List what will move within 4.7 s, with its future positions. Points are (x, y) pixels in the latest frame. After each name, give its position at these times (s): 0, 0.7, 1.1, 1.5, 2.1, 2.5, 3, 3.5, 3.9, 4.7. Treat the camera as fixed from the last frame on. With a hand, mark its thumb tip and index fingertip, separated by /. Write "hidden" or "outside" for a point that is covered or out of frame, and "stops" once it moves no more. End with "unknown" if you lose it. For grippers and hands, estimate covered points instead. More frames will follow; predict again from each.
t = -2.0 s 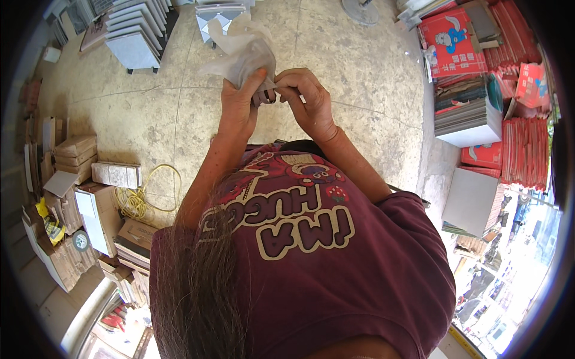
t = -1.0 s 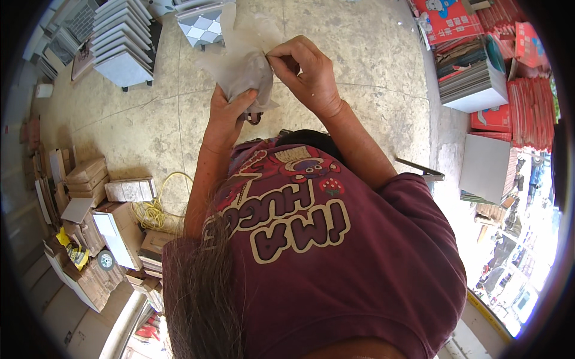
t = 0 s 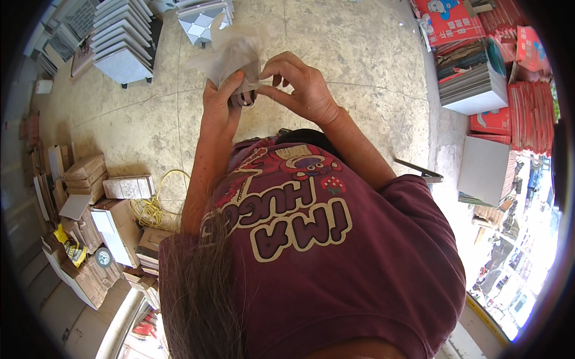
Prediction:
translucent disposable glove holding a brown coil: (235, 59) (230, 56) (231, 55) (241, 48) (247, 53) (249, 53) (249, 55) (251, 66) (255, 91) (241, 86)
left hand: (237, 72)/(235, 60) (235, 64)/(227, 58) (245, 66)/(233, 61) (252, 70)/(230, 60) (246, 83)/(241, 75) (245, 84)/(243, 78) (251, 87)/(250, 84) (267, 110)/(233, 47) (268, 118)/(249, 65) (209, 66)/(226, 57)
right hand: (263, 89)/(268, 74) (254, 95)/(257, 81) (250, 99)/(259, 74) (258, 81)/(273, 66) (258, 82)/(276, 69) (259, 81)/(279, 72) (263, 78)/(280, 75) (274, 65)/(278, 70) (265, 66)/(267, 78) (250, 77)/(250, 56)

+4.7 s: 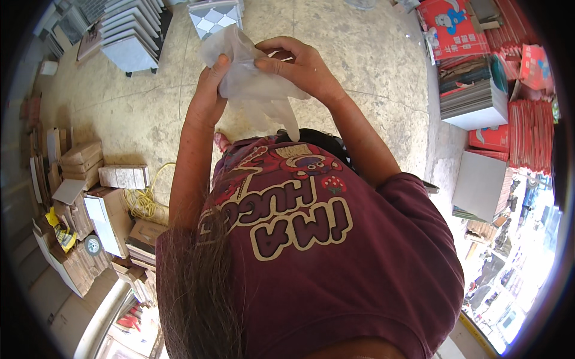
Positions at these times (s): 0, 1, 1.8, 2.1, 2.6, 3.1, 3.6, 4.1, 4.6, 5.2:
translucent disposable glove holding a brown coil: (249, 76) (255, 83) (266, 89) (254, 70) (249, 48) (247, 61) (239, 59) (192, 25) (150, 33) (127, 52)
left hand: (220, 54)/(236, 49) (236, 29)/(259, 37) (233, 36)/(235, 38) (212, 34)/(210, 35) (214, 42)/(212, 40) (212, 47)/(228, 41) (216, 68)/(232, 50) (187, 49)/(187, 27) (160, 55)/(144, 38) (134, 70)/(129, 53)
right hand: (259, 67)/(261, 49) (272, 32)/(267, 34) (268, 27)/(261, 28) (264, 38)/(266, 20) (260, 64)/(267, 35) (273, 65)/(267, 42) (264, 50)/(246, 26) (202, 56)/(202, 29) (168, 57)/(165, 44) (141, 77)/(137, 72)

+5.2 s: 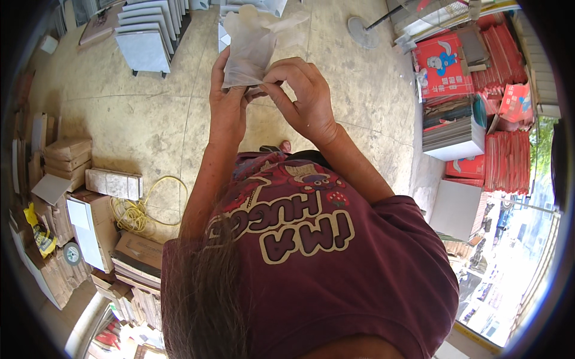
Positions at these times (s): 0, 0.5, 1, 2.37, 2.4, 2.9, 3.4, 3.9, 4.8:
translucent disposable glove holding a brown coil: (249, 48) (263, 44) (259, 60) (254, 70) (253, 70) (241, 73) (250, 65) (251, 64) (263, 63)
left hand: (248, 72)/(233, 49) (266, 80)/(239, 42) (274, 96)/(241, 37) (255, 91)/(234, 56) (254, 91)/(233, 57) (244, 81)/(204, 54) (248, 80)/(226, 49) (255, 81)/(231, 51) (216, 74)/(235, 61)
right hand: (268, 86)/(273, 79) (285, 82)/(292, 75) (282, 92)/(285, 84) (267, 112)/(271, 101) (266, 113)/(271, 102) (260, 125)/(264, 119) (261, 115)/(266, 108) (263, 112)/(265, 103) (309, 65)/(303, 64)

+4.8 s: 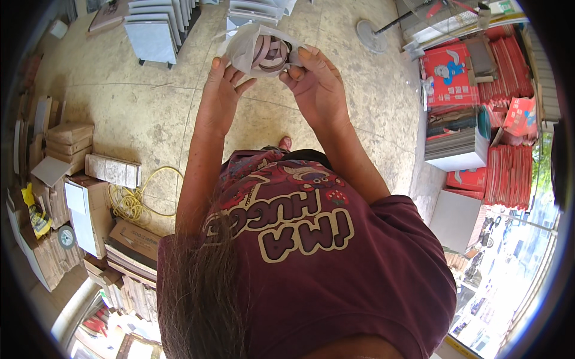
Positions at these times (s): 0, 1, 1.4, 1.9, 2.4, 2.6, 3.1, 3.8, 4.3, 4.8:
translucent disposable glove holding a brown coil: (261, 51) (251, 69) (255, 71) (247, 66) (249, 75) (250, 75) (250, 74) (251, 73) (243, 73) (248, 84)
left hand: (214, 59)/(235, 50) (252, 82)/(242, 56) (232, 80)/(238, 57) (211, 66)/(235, 53) (220, 61)/(249, 55) (217, 60)/(249, 54) (222, 58)/(249, 54) (222, 59)/(250, 56) (204, 61)/(245, 50) (210, 68)/(244, 58)
right hand: (306, 53)/(300, 52) (282, 68)/(272, 58) (290, 61)/(272, 59) (280, 66)/(289, 50) (276, 74)/(280, 67) (278, 72)/(283, 65) (274, 77)/(281, 71) (274, 78)/(282, 72) (279, 71)/(287, 50) (261, 85)/(263, 66)

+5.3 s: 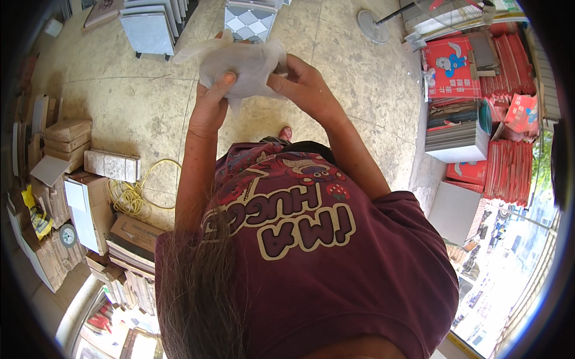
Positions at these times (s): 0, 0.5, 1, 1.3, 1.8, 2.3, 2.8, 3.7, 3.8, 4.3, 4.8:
translucent disposable glove holding a brown coil: (242, 67) (245, 69) (249, 68) (256, 57) (259, 55) (257, 47) (255, 47) (253, 49) (252, 51) (241, 51) (252, 46)
left hand: (226, 71)/(226, 42) (208, 60)/(207, 49) (188, 60)/(189, 55) (250, 71)/(224, 43) (261, 73)/(243, 42) (257, 78)/(236, 43) (252, 78)/(231, 49) (249, 76)/(223, 51) (248, 76)/(222, 52) (235, 70)/(205, 42) (249, 71)/(211, 35)
right hand: (269, 78)/(270, 69) (277, 70)/(284, 58) (287, 65)/(292, 54) (288, 61)/(296, 48) (272, 75)/(275, 59) (266, 83)/(267, 73) (252, 93)/(254, 86) (252, 103)/(253, 95) (251, 105)/(252, 97) (265, 84)/(267, 72) (266, 89)/(268, 79)

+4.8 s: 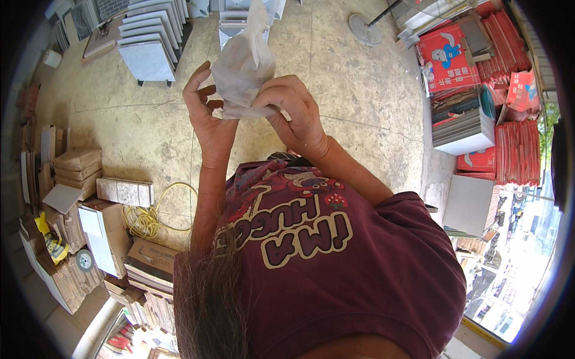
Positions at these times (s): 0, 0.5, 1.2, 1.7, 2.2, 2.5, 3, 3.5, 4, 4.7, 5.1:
translucent disposable glove holding a brown coil: (243, 72) (239, 79) (233, 89) (231, 91) (249, 84) (248, 84) (248, 87) (254, 89) (239, 99) (237, 93) (236, 89)
left hand: (245, 96)/(204, 65) (250, 98)/(203, 68) (240, 93)/(202, 80) (223, 92)/(206, 82) (252, 98)/(237, 71) (255, 103)/(234, 67) (243, 103)/(236, 70) (263, 113)/(238, 69) (248, 103)/(222, 79) (251, 115)/(226, 76) (257, 113)/(222, 77)
right hand: (262, 111)/(261, 102) (256, 123)/(256, 114) (246, 134)/(246, 125) (251, 120)/(249, 109) (273, 84)/(275, 77) (270, 86)/(270, 80) (266, 91)/(266, 86) (274, 92)/(272, 88) (248, 138)/(250, 131) (246, 135)/(246, 125) (245, 130)/(248, 121)

